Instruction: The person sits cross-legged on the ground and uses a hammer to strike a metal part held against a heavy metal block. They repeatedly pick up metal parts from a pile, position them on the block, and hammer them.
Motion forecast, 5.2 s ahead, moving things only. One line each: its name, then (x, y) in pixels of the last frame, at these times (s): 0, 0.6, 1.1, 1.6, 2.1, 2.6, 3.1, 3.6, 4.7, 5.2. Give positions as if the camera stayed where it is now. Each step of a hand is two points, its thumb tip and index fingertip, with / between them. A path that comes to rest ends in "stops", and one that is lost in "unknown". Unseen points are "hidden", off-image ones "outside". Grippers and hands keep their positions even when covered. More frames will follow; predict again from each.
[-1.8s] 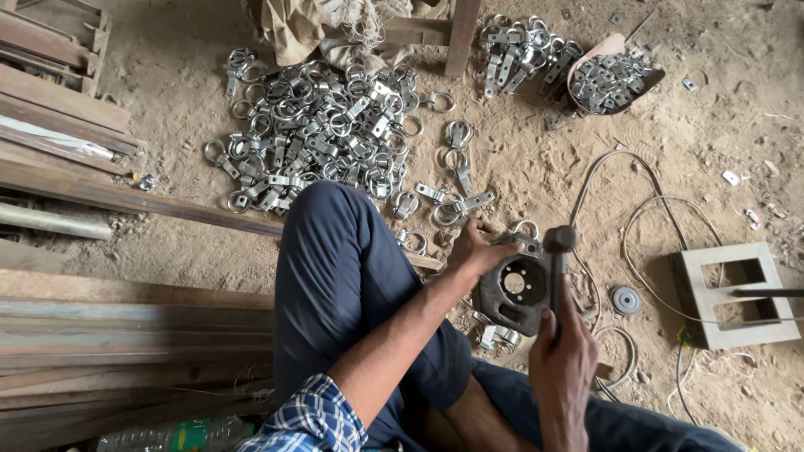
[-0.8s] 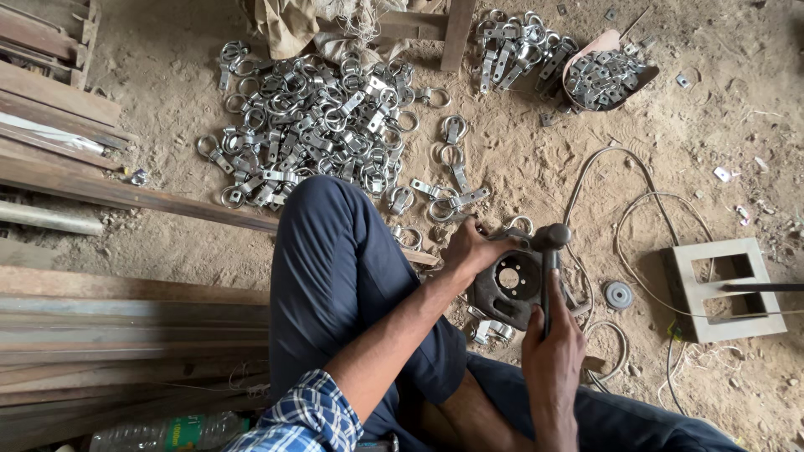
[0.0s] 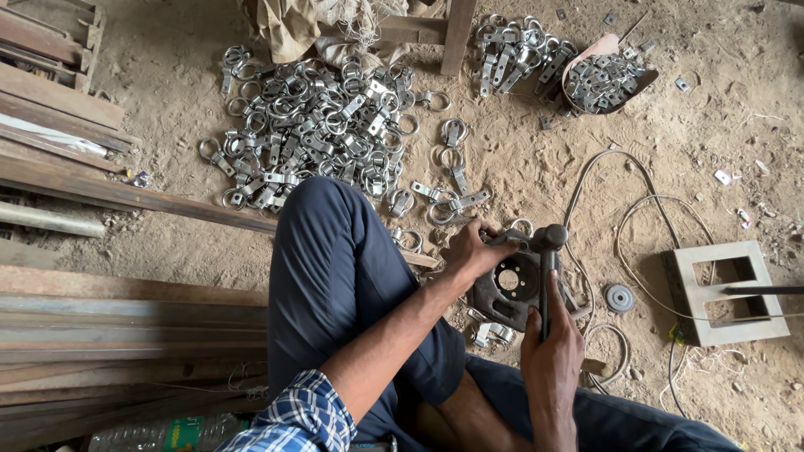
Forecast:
ball-peen hammer: (546, 271) (544, 273) (542, 273) (542, 272) (540, 272) (542, 273) (551, 273) (542, 270) (531, 268) (543, 269)
small steel punch: (498, 237) (498, 238) (497, 239) (497, 238) (496, 238) (496, 237) (495, 237) (494, 235) (452, 218) (452, 215)
left hand: (516, 248)/(493, 237) (516, 247)/(489, 239) (515, 246)/(489, 238) (515, 246)/(490, 237) (513, 248)/(491, 238) (512, 246)/(492, 241) (512, 247)/(494, 242) (515, 242)/(488, 235) (461, 206)/(456, 213) (462, 206)/(459, 209)
right hand: (535, 310)/(556, 271) (532, 310)/(554, 275) (532, 310)/(550, 271) (531, 311)/(550, 272) (530, 311)/(550, 273) (532, 310)/(551, 273) (538, 308)/(558, 270) (532, 306)/(551, 270) (522, 312)/(537, 267) (525, 304)/(546, 265)

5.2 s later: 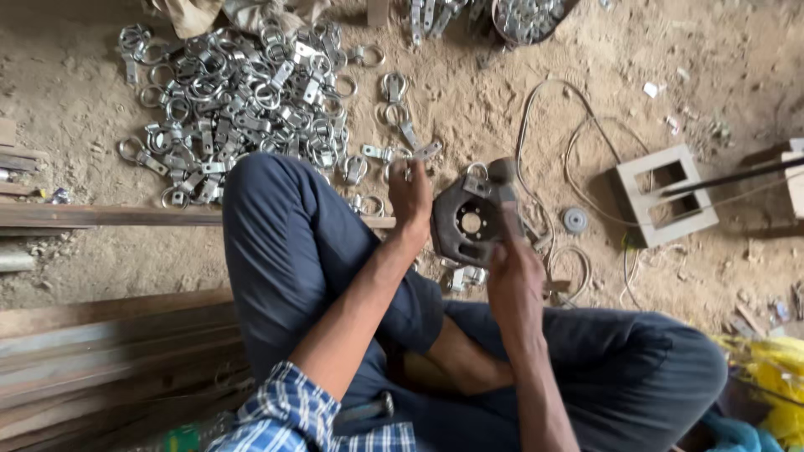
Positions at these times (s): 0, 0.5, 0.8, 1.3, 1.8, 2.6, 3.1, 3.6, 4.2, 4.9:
ball-peen hammer: (506, 206) (491, 207) (501, 207) (502, 206) (523, 218) (521, 222) (517, 216) (511, 205) (502, 201) (488, 210)
small steel punch: (408, 172) (428, 172) hidden hidden hidden hidden hidden (411, 182) (402, 174) (425, 178)
left hand: (416, 161)/(413, 164) (438, 165)/(444, 171) (472, 191)/(469, 172) (478, 201)/(478, 183) (484, 193)/(476, 188) (481, 188)/(464, 169) (484, 202)/(468, 168) (425, 184)/(402, 158) (417, 182)/(406, 168) (436, 173)/(441, 177)
right hand: (496, 244)/(509, 202) (487, 246)/(498, 198) (494, 246)/(505, 201) (498, 246)/(511, 205) (516, 247)/(535, 210) (513, 248)/(534, 213) (507, 246)/(528, 213) (500, 246)/(509, 207) (495, 239)/(509, 202) (486, 248)/(495, 206)

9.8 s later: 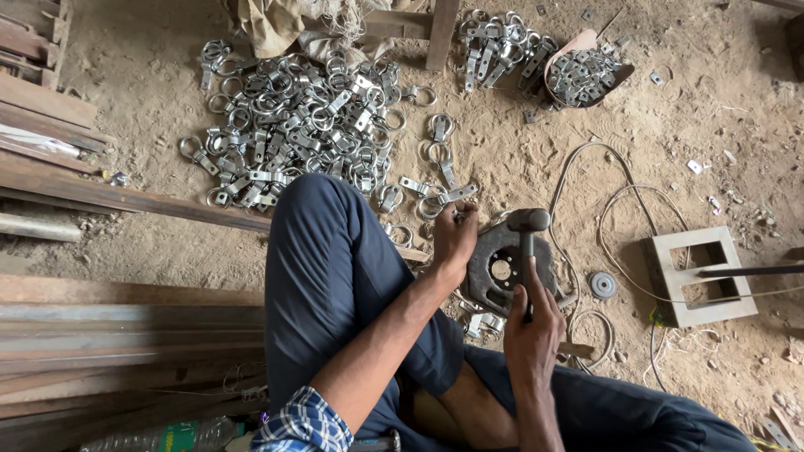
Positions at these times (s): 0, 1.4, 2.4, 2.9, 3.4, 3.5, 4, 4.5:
ball-peen hammer: (528, 252) (523, 253) (540, 263) (547, 269) (545, 266) (546, 267) (552, 256) (513, 248)
small steel punch: (460, 217) (460, 217) (471, 214) (477, 213) (491, 220) (493, 222) hidden hidden
left hand: (474, 214)/(476, 214) (473, 218)/(475, 215) (453, 199)/(464, 204) (488, 209)/(488, 196) (502, 227)/(492, 216) (506, 225)/(496, 216) (447, 198)/(454, 201) (470, 213)/(467, 197)
right hand: (518, 286)/(534, 255) (519, 285)/(534, 257) (535, 294)/(551, 270) (536, 298)/(558, 275) (533, 297)/(556, 272) (533, 297)/(557, 270) (540, 293)/(562, 263) (510, 281)/(521, 250)

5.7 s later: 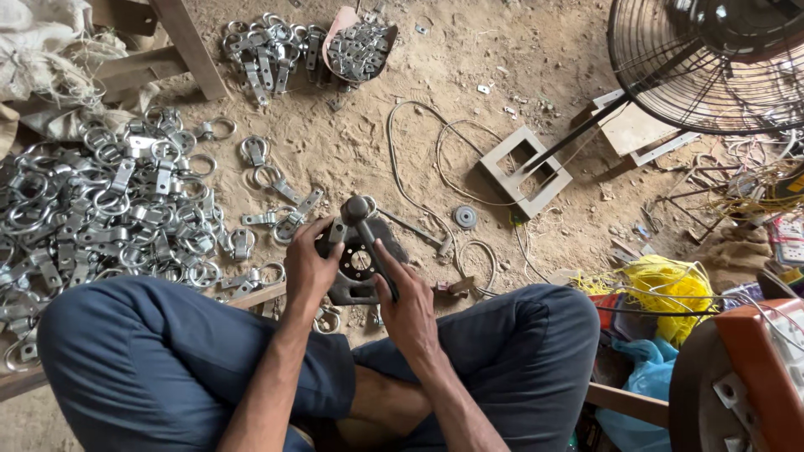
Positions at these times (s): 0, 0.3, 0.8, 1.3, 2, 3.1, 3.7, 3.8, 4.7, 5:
ball-peen hammer: (369, 239) (360, 242) (353, 253) (378, 242) (356, 241) (341, 247) (349, 249) (350, 249) (371, 235) (341, 246)
small steel punch: hidden hidden hidden hidden hidden (340, 226) (305, 220) (300, 216) (292, 235) (290, 229)
left hand: (343, 246)/(330, 220) (320, 232)/(302, 217) (301, 237)/(285, 224) (363, 265)/(350, 237) (343, 252)/(324, 233) (335, 242)/(328, 231) (294, 237)/(297, 219) (286, 242)/(296, 233) (264, 247)/(270, 237) (264, 248)/(268, 233)
right hand: (376, 278)/(381, 237) (369, 277)/(367, 245) (369, 287)/(359, 248) (392, 286)/(387, 247) (376, 286)/(364, 253) (358, 285)/(351, 247) (363, 289)/(355, 250) (365, 289)/(359, 251) (374, 273)/(379, 235) (356, 284)/(348, 246)

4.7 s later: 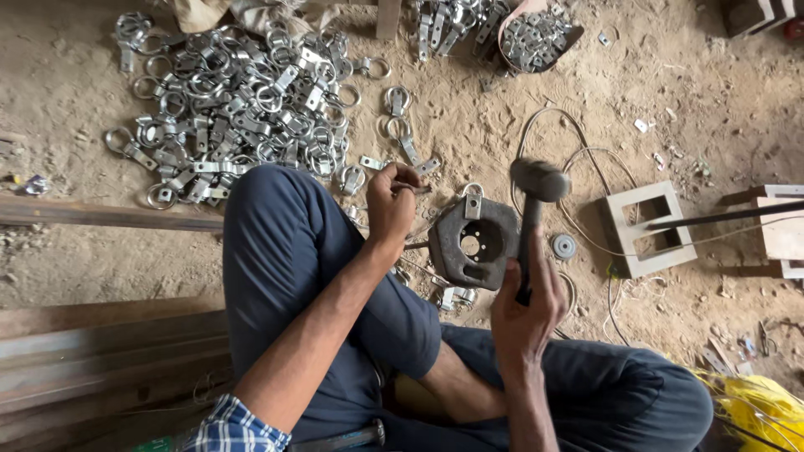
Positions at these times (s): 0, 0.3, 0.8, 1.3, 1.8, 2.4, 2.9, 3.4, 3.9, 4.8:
ball-peen hammer: (531, 222) (487, 220) (516, 233) (533, 267) (503, 263) (494, 316) (509, 286) (504, 280) (499, 273) hidden
metal ring bracket: (472, 202) (472, 202) (475, 194) (537, 43) hidden hidden hidden hidden hidden hidden
small steel punch: (412, 188) (412, 183) (436, 174) (427, 180) (418, 187) (425, 192) stops
left hand: (408, 189)/(419, 183) (408, 190)/(419, 178) (458, 178)/(442, 164) (567, 65)/(553, 55) (468, 176)/(465, 172) (495, 271)/(514, 244) (525, 275)/(534, 231) (519, 285)/(534, 240) (447, 182)/(439, 172) (410, 223)/(400, 201)
right hand: (516, 259)/(540, 225) (485, 261)/(495, 223) (507, 265)/(530, 233) (529, 298)/(543, 270) (515, 297)/(517, 265) (487, 331)/(511, 320) (507, 299)/(534, 277) (496, 298)/(529, 267) (488, 291)/(538, 262) (486, 247)/(530, 226)

